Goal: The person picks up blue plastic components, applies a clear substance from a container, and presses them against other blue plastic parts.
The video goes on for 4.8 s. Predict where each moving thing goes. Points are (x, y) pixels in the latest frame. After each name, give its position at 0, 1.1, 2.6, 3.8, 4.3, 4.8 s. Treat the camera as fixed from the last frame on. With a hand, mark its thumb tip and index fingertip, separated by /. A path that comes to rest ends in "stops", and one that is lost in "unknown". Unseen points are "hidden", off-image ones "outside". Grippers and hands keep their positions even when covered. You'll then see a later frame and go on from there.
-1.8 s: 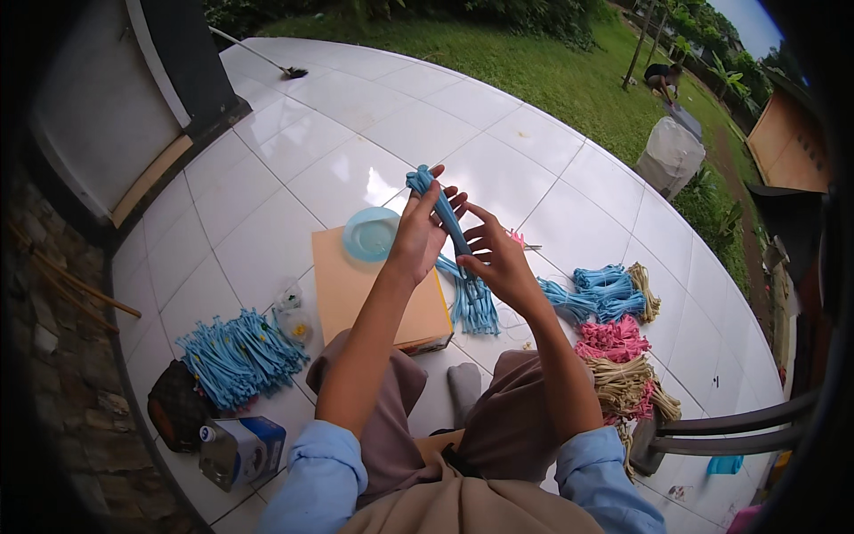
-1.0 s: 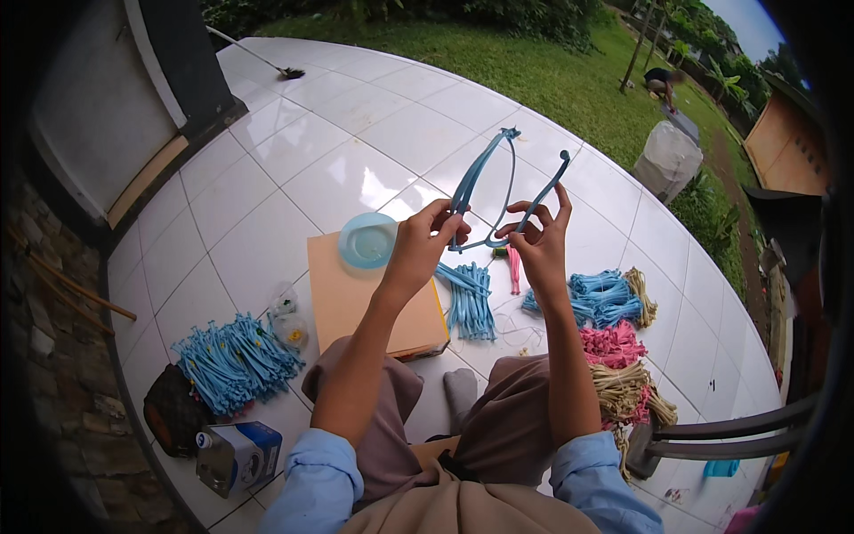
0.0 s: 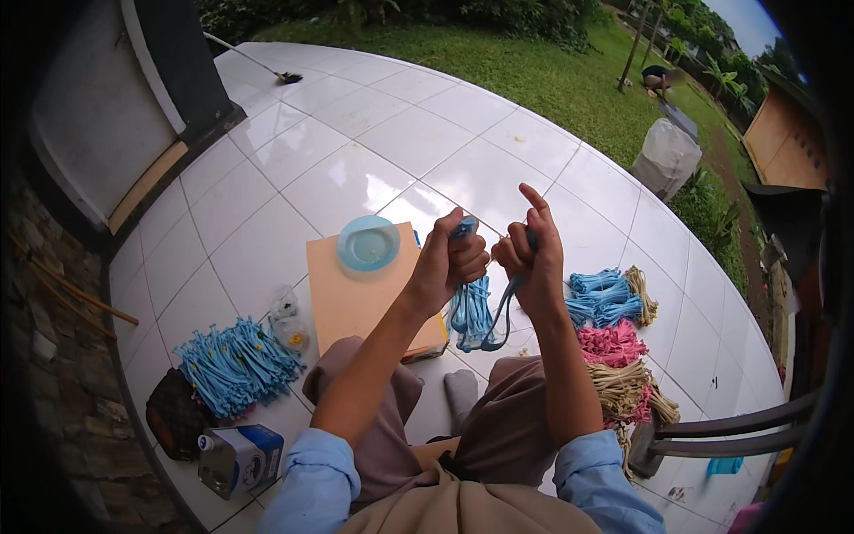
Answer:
pair of blue plastic sandal straps: (491, 287) (473, 220) (429, 283) (414, 285) stops
left hand: (457, 206)/(456, 249) (463, 208)/(453, 187) (381, 299)/(396, 288) (372, 304)/(388, 290) stops
right hand: (528, 210)/(515, 188) (480, 255)/(476, 233) (455, 281)/(460, 248) (434, 277)/(435, 253) stops

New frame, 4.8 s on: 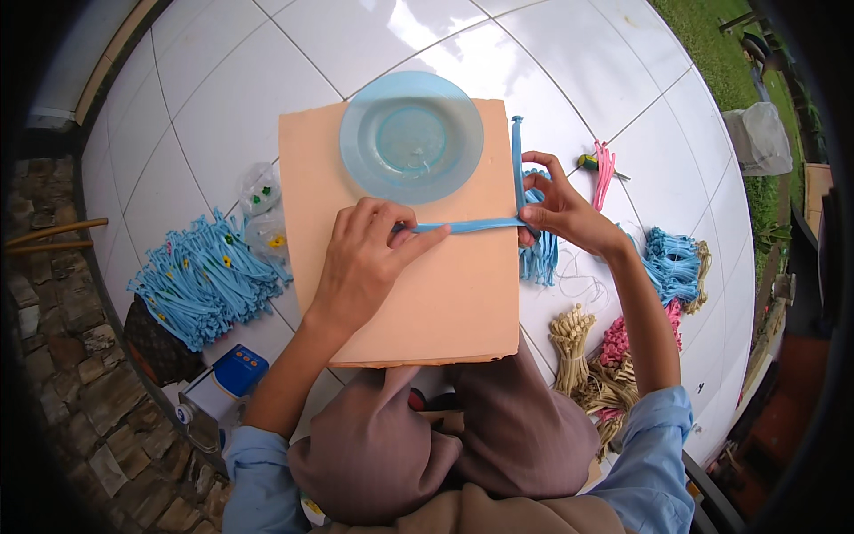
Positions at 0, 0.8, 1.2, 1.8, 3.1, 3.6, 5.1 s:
pair of blue plastic sandal straps: (483, 224) (478, 226) (467, 227) (481, 228) (486, 229) (774, 390) (619, 431)
left hand: (406, 251)/(438, 227) (422, 264)/(454, 233) (424, 264)/(463, 233) (425, 266)/(457, 234) (427, 258)/(466, 232) (623, 418)/(651, 463) (615, 450)/(585, 401)
right hand: (519, 211)/(519, 164) (524, 209)/(493, 164) (496, 169)/(450, 159) (530, 191)/(486, 186) (536, 213)/(559, 171) unknown

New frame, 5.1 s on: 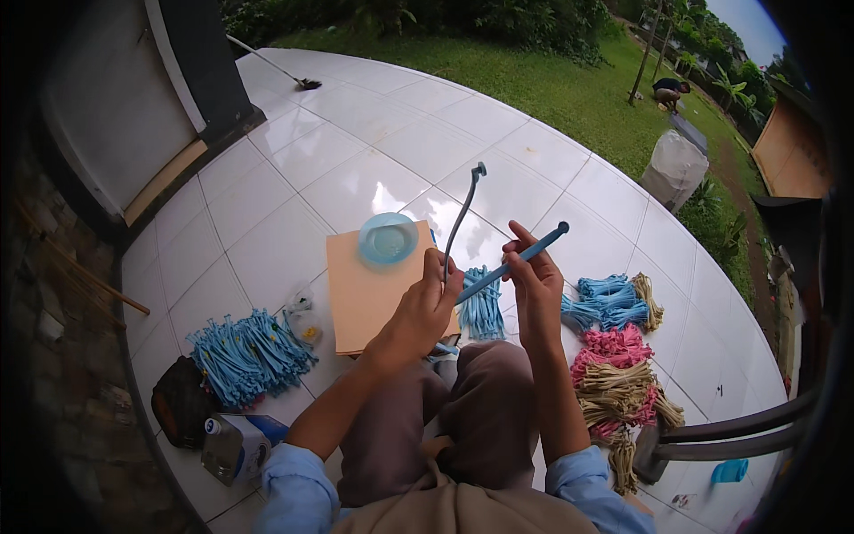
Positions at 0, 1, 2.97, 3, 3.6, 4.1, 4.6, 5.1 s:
pair of blue plastic sandal straps: (478, 284) (485, 239) (424, 274) (425, 274) (419, 276) stops
left hand: (459, 270)/(450, 273) (371, 238)/(370, 228) (393, 297)/(407, 275) stops
right hand: (514, 252)/(513, 225) (466, 229)/(462, 201) (443, 299)/(451, 258) (443, 299)/(449, 259) (443, 295)/(423, 273) (442, 294)/(428, 271) (424, 281)/(405, 249) (422, 281)/(410, 254)

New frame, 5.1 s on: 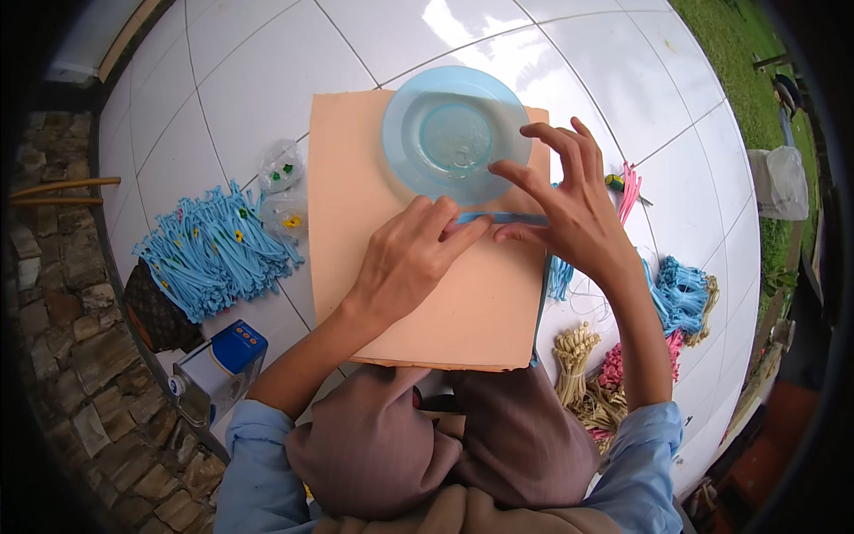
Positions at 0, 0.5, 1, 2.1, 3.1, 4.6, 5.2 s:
pair of blue plastic sandal straps: (499, 218) (500, 219) (499, 218) (549, 259) (241, 241) (305, 252) (305, 252)
left hand: (447, 242)/(488, 218) (448, 243)/(481, 218) (446, 243)/(479, 217) (498, 281)/(526, 268) (223, 283)/(237, 239) (678, 229)/(668, 204) (556, 241)/(546, 227)
right hand: (501, 234)/(499, 175) (519, 258)/(518, 227) (537, 248)/(520, 230) (634, 278)/(664, 263) (177, 236)/(156, 162) (670, 189)/(671, 162) (567, 238)/(580, 227)

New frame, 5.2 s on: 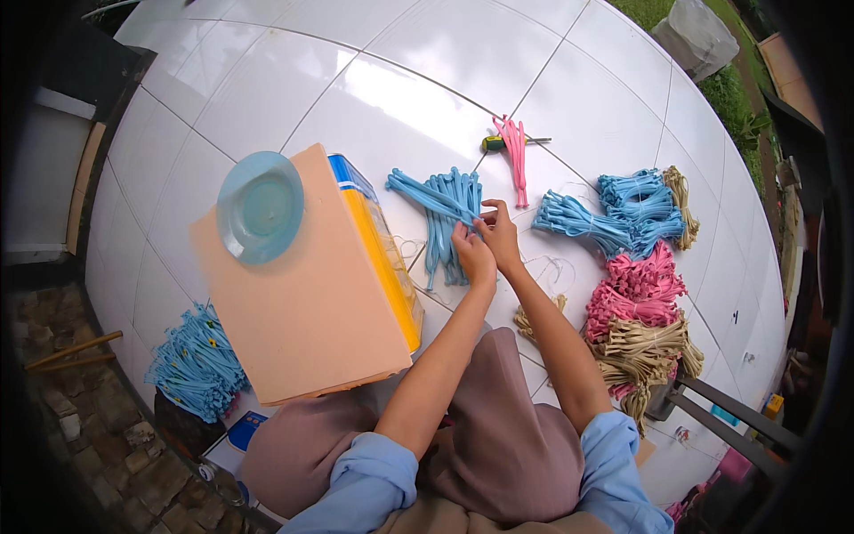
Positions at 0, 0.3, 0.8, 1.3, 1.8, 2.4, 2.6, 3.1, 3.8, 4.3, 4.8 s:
pair of blue plastic sandal straps: (434, 199) (479, 195) (572, 264) (289, 500) (305, 518) (355, 494) (377, 499) (311, 493) (295, 314) (328, 257) (326, 249)
left hand: (468, 228)/(457, 221) (466, 189)/(468, 184) (547, 347)/(522, 298) (329, 517)/(291, 477) (264, 530)/(305, 508) (365, 496)/(335, 485) (400, 530)/(381, 495) outside/(253, 489) (206, 312)/(181, 273) (289, 283)/(262, 276) (287, 289)/(303, 264)
right hand: (477, 220)/(485, 204) (508, 223)/(526, 204) (617, 285)/(690, 133) outside/(312, 442) (342, 506)/(351, 442) (376, 518)/(432, 432) (400, 514)/(484, 414) (377, 466)/(390, 383) (411, 332)/(340, 206) (395, 244)/(371, 182) (381, 239)/(372, 186)

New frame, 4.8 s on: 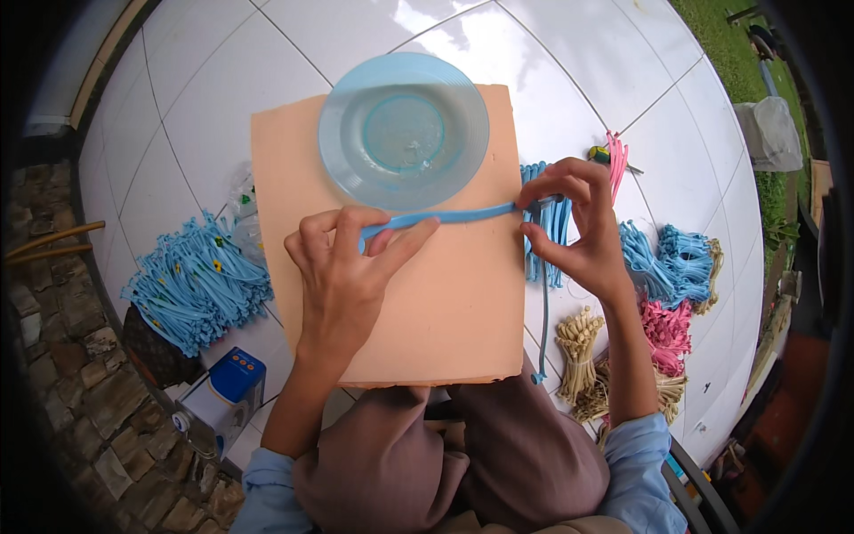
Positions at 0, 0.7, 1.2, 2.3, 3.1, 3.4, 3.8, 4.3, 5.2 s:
pair of blue plastic sandal straps: (460, 215) (460, 218) (460, 217) (467, 218) (463, 218) (454, 223) (445, 223) (463, 222) (465, 221)
left hand: (380, 244)/(421, 222) (445, 276)/(468, 226) (447, 275)/(459, 221) (447, 276)/(466, 225) (451, 270)/(458, 223) (452, 272)/(461, 228) (454, 270)/(460, 233) (456, 274)/(463, 230) (448, 269)/(460, 225)
right hand: (527, 227)/(550, 168) (524, 243)/(551, 191) (536, 237)/(566, 195) (530, 241)/(557, 198) (520, 270)/(546, 210) (496, 220)/(501, 171) (454, 199)/(453, 164) (504, 214)/(492, 183) (505, 252)/(490, 218)

